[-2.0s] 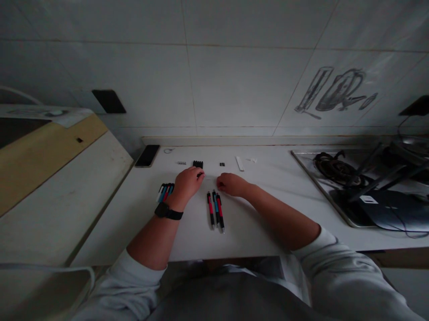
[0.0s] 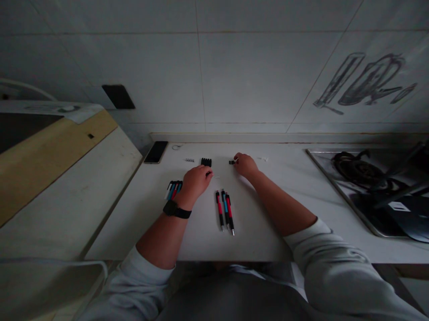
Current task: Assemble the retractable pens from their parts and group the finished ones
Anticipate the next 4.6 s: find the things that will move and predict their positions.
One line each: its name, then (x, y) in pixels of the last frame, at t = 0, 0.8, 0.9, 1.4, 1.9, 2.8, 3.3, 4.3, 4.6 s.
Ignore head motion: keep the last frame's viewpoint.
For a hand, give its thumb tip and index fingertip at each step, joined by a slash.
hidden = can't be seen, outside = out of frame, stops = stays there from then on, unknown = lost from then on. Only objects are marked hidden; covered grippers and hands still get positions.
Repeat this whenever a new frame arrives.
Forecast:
black pen grip section: (208, 174) (208, 173) (208, 173) (206, 173) (207, 174) (207, 175) (207, 176) (221, 179) (224, 178)
small white pen plunger: (218, 178) (218, 178) (218, 178) (218, 176) (276, 150) (272, 160) stops
left hand: (212, 175)/(212, 174) (212, 175)/(212, 174) (212, 175)/(212, 175) (210, 174)/(210, 173) (210, 175)/(211, 175) (210, 176)/(211, 176) (211, 176)/(211, 176) (225, 181)/(228, 173) (228, 182)/(229, 175)
right hand: (238, 164)/(235, 160) (238, 164)/(233, 160) (237, 164)/(233, 160) (220, 176)/(218, 177) (276, 151)/(273, 150) (274, 161)/(273, 160) (272, 161)/(272, 161) (227, 179)/(226, 183) (230, 176)/(230, 182)

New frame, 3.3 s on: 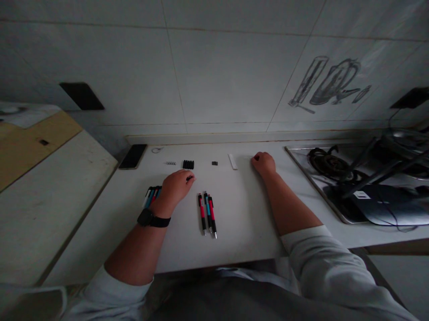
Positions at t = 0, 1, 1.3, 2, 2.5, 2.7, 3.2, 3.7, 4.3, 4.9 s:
black pen grip section: (189, 178) (203, 181) (206, 180) (209, 174) (209, 176) (209, 176) (209, 177) (209, 178) (209, 179) (209, 183)
silver pen tip: hidden hidden hidden (202, 174) (203, 176) (204, 176) (185, 167) (163, 163) (168, 163) (164, 166)
left hand: (193, 179)/(194, 179) (207, 183)/(210, 175) (210, 184)/(212, 176) (202, 174)/(200, 183) (203, 175)/(199, 183) (204, 176)/(201, 184) (188, 167)/(188, 175) (159, 167)/(161, 169) (164, 165)/(166, 167) (204, 187)/(212, 177)
right hand: (254, 159)/(255, 159) (209, 181)/(209, 185) (211, 178)/(213, 184) (213, 176)/(215, 176) (214, 176)/(214, 180) (213, 177)/(212, 176) (213, 179)/(213, 178) (213, 180)/(213, 179) (213, 180)/(213, 179) (212, 181)/(212, 175)

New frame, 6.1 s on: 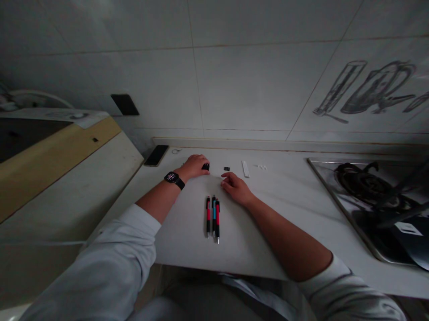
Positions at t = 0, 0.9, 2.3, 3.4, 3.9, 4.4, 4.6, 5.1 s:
red retractable pen barrel: (218, 217) (218, 218) (228, 185) (222, 175) (221, 179) (220, 181) (220, 180) (221, 177)
black pen grip section: (218, 231) (218, 231) (232, 185) (235, 176) stops
left hand: (208, 173)/(209, 166) (219, 181)/(224, 173) (225, 193)/(222, 195) (214, 177)/(213, 176) (218, 181)/(218, 180) (217, 182)/(218, 185) (218, 181)/(218, 182) (211, 178)/(213, 176)
right hand: (223, 183)/(222, 179) (221, 210)/(218, 210) (233, 188)/(231, 185) (234, 179)/(232, 176) (231, 178)/(231, 185) (231, 182)/(228, 181) (229, 181)/(228, 180) (232, 178)/(232, 184)

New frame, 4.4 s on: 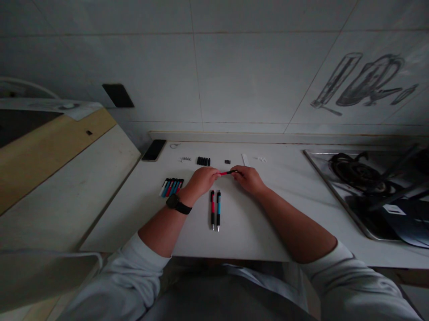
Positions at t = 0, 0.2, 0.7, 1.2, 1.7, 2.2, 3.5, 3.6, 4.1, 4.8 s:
red retractable pen barrel: (222, 174) (222, 173) (223, 170) (221, 169) (221, 171) (222, 172) (217, 175) (217, 176) (202, 167) (187, 190)
left hand: (219, 175)/(220, 178) (219, 174)/(220, 175) (213, 171)/(215, 169) (212, 169)/(213, 168) (213, 171)/(214, 170) (214, 173)/(215, 171) (210, 171)/(213, 172) (211, 172)/(215, 172) (197, 162)/(196, 160) (188, 180)/(189, 180)

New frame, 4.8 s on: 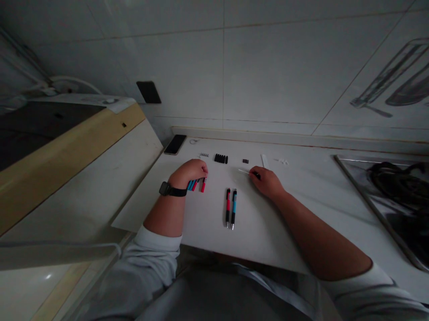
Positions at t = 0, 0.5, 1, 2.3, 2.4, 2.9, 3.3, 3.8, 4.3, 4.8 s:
black pen grip section: (256, 175) (256, 175) (256, 175) (243, 175) (242, 175) (235, 175) (230, 175) (231, 176) (231, 176) (226, 171)
white ink refill: (244, 170) (244, 170) (243, 170) (253, 163) (252, 166) (256, 165) (273, 155) (269, 164) stops
left hand: (204, 176)/(206, 176) (209, 179)/(209, 178) (202, 176)/(203, 176) (244, 181)/(241, 175) (242, 180)/(240, 176) (239, 177)/(239, 176) (235, 175)/(236, 177) (236, 177)/(236, 177) (235, 176)/(235, 178) (230, 171)/(230, 171)
right hand: (251, 175)/(249, 176) (251, 175)/(249, 175) (251, 176)/(249, 176) (249, 169)/(250, 172) (247, 171)/(248, 172) (251, 167)/(251, 169) (269, 156)/(268, 158) (272, 163)/(272, 162) (272, 167)/(268, 165) (260, 169)/(256, 169)

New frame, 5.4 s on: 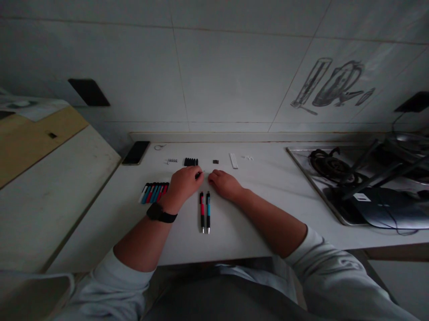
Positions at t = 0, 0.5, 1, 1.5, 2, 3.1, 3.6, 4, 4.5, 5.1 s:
black pen grip section: (198, 176) (198, 176) (198, 176) (199, 176) (199, 175) hidden hidden hidden hidden (208, 174)
small white pen plunger: (209, 178) (255, 150) (254, 156) (253, 156) (253, 159) hidden hidden hidden hidden hidden
small metal spring: hidden hidden hidden hidden (206, 172) (221, 157) (220, 161) stops
left hand: (201, 174)/(201, 176) (201, 175)/(200, 177) (202, 176)/(201, 178) (202, 176)/(201, 178) (203, 174)/(204, 176) (202, 174)/(202, 176) (202, 176)/(202, 178) (202, 176)/(201, 178) (203, 179)/(202, 179) (210, 178)/(210, 173)
right hand: (211, 182)/(210, 182) (257, 147)/(257, 148) (255, 156)/(254, 155) (254, 157)/(254, 155) (258, 148)/(255, 145) (223, 157)/(222, 158) (223, 160)/(221, 161) (223, 160)/(222, 160) (223, 159)/(222, 160) (213, 171)/(216, 179)

